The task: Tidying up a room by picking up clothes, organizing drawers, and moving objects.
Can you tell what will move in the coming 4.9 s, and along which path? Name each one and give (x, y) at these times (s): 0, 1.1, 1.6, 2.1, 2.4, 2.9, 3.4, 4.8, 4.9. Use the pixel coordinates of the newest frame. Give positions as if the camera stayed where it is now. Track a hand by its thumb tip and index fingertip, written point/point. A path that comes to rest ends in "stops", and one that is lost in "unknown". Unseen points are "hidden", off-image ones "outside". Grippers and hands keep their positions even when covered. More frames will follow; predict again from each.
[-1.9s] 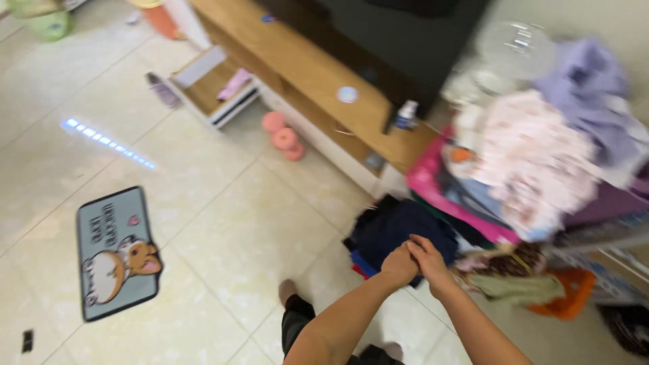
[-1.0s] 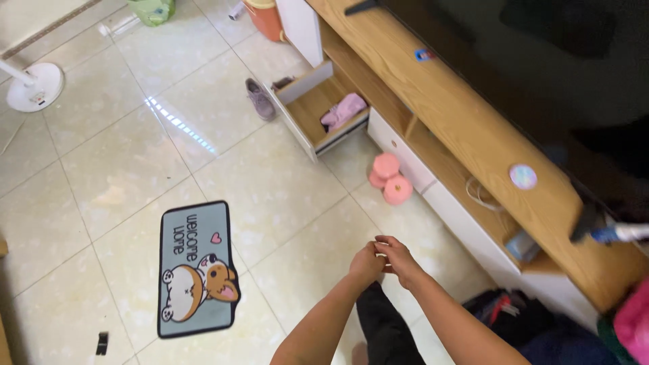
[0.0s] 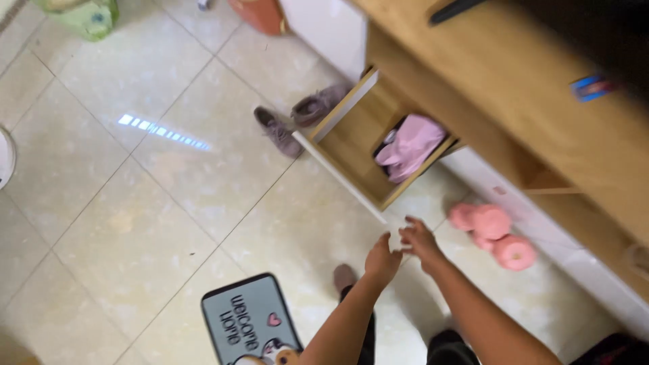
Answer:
wooden drawer with white front: (373, 144) (381, 130) (399, 113) (401, 104) (401, 104) (401, 104) (401, 104) hidden hidden
pink dumbbell: (481, 220) (481, 220) (481, 220) (481, 220) (481, 220) (481, 218) (454, 234) outside outside
pink dumbbell: (509, 251) (509, 251) (509, 251) (509, 251) (509, 251) (510, 246) (477, 262) outside outside
left hand: (397, 254)/(385, 233) (392, 169)/(373, 155) (418, 141)/(410, 127) (440, 170)/(437, 152) (464, 208)/(458, 201) (474, 212)/(469, 217) (450, 236)/(445, 235) outside outside
right hand: (400, 231)/(405, 219) (415, 156)/(422, 144) (446, 177)/(454, 167) (465, 205)/(474, 197) (523, 243)/(540, 244) (494, 251)/(496, 249) (462, 272)/(462, 268) outside outside

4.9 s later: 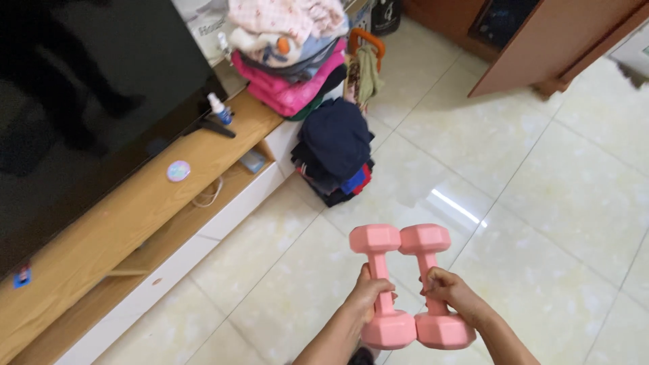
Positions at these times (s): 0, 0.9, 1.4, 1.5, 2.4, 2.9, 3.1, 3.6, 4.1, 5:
pink dumbbell: (381, 284) (410, 98) (427, 43) (425, 34) (388, 51) (377, 63) (376, 62) (384, 42) stops
pink dumbbell: (433, 284) (448, 95) (453, 30) (450, 22) (401, 35) (386, 43) (386, 45) (394, 27) stops
brown wardrobe door: (553, 43) (553, 43) (553, 43) (553, 43) (553, 43) (553, 43) (553, 43) (553, 43) (553, 43) outside
left hand: (390, 286)/(379, 266) (418, 99)/(406, 97) (432, 40)/(420, 45) (429, 33)/(418, 38) (392, 49)/(383, 53) (380, 60)/(371, 64) (379, 57)/(371, 62) (407, 30)/(404, 34) outside outside
right hand: (427, 294)/(429, 289) (446, 107)/(447, 102) (455, 40)/(452, 38) (451, 35)/(449, 32) (402, 44)/(399, 43) (390, 48)/(382, 49) (391, 50)/(382, 49) (407, 31)/(402, 33) outside outside

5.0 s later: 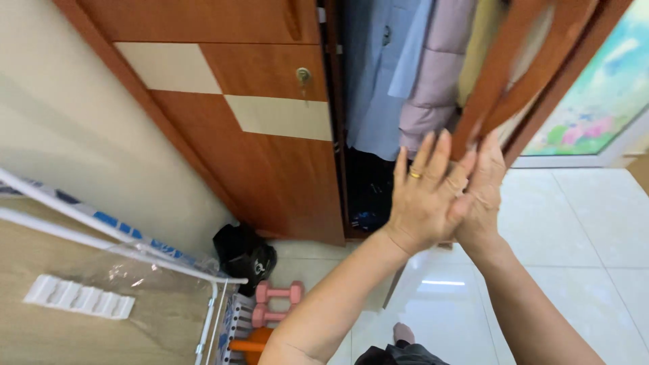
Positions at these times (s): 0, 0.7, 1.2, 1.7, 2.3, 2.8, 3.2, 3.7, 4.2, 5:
brown wardrobe door: (507, 112) (436, 81) (394, 144) hidden hidden hidden hidden hidden hidden hidden
left hand: (472, 198)/(471, 155) (356, 64)/(305, 42) (356, 55)/(313, 29) (293, 154)/(269, 153) outside outside unknown
right hand: (453, 169)/(494, 135) (362, 88)/(382, 28) (345, 69)/(357, 52) (285, 187)/(289, 180) outside outside unknown

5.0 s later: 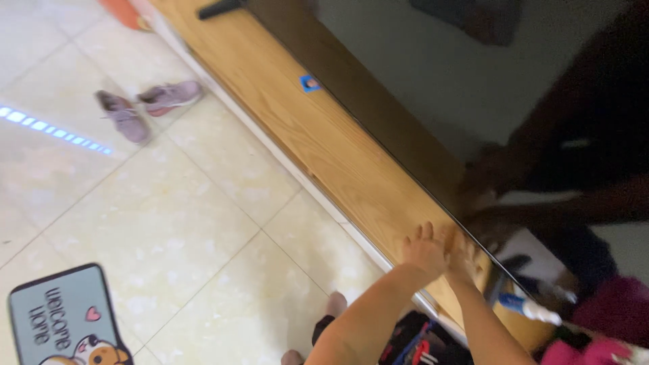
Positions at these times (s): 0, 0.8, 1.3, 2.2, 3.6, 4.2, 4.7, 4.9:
purple sneaker: (169, 97) (169, 97) (169, 97) (169, 97) (169, 97) (169, 97) (154, 91) (132, 85)
clear plastic wrapper: hidden outside outside outside (4, 51) hidden hidden hidden
left hand: (448, 256)/(441, 227) (255, 181)/(251, 166) (118, 132)/(117, 123) (96, 10)/(93, 8) outside (105, 112)/(106, 112) (131, 116)/(133, 118) (117, 104)/(118, 107)
right hand: (437, 252)/(459, 227) (272, 183)/(279, 155) (147, 139)/(144, 111) outside (10, 41)/(19, 41) (148, 109)/(155, 107) (140, 97)/(149, 100) (123, 82)/(129, 86)

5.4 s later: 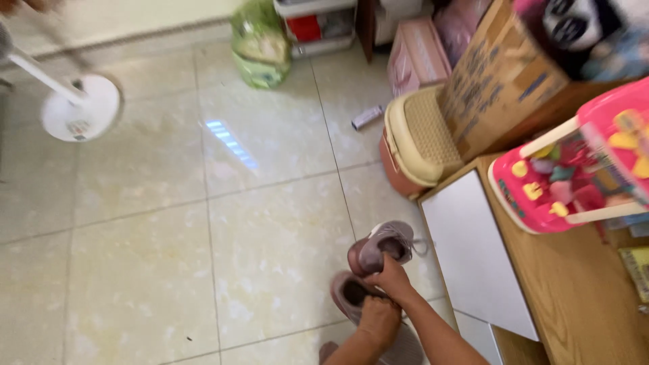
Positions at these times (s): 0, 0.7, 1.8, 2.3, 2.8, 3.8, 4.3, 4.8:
purple sneaker: (373, 314) (336, 305) (330, 138) (310, 46) (304, 15) (342, 45) (348, 46) (353, 34)
purple sneaker: (382, 248) (333, 231) (330, 85) (292, 15) (294, 34) (326, 57) (329, 59) (338, 56)
left hand: (395, 315)/(392, 313) (355, 300)/(353, 291) (362, 140)/(364, 140) (282, 58)/(294, 38) (288, 64)/(293, 65) (319, 88)/(320, 77) (323, 86)/(321, 87) (344, 88)/(347, 82)
right hand: (366, 280)/(376, 259) (317, 244)/(331, 221) (323, 123)/(318, 121) (307, 71)/(304, 73) (301, 64)/(291, 62) (343, 91)/(359, 81) (353, 87)/(356, 85) (363, 111)/(383, 116)

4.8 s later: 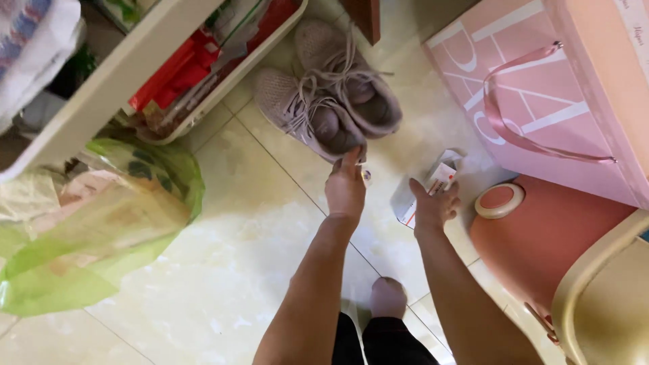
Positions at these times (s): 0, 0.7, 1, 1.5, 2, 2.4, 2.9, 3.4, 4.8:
purple sneaker: (309, 117) (276, 152) stops
clear plastic wrapper: (364, 174) (400, 259) outside hidden hidden hidden hidden hidden hidden
small white medicine box: (434, 185) (451, 231) outside hidden hidden hidden hidden hidden hidden
left hand: (354, 169)/(354, 150) (441, 285)/(414, 236) outside/(496, 324) unknown
right hand: (410, 183)/(459, 177) (430, 261)/(462, 218) outside unknown

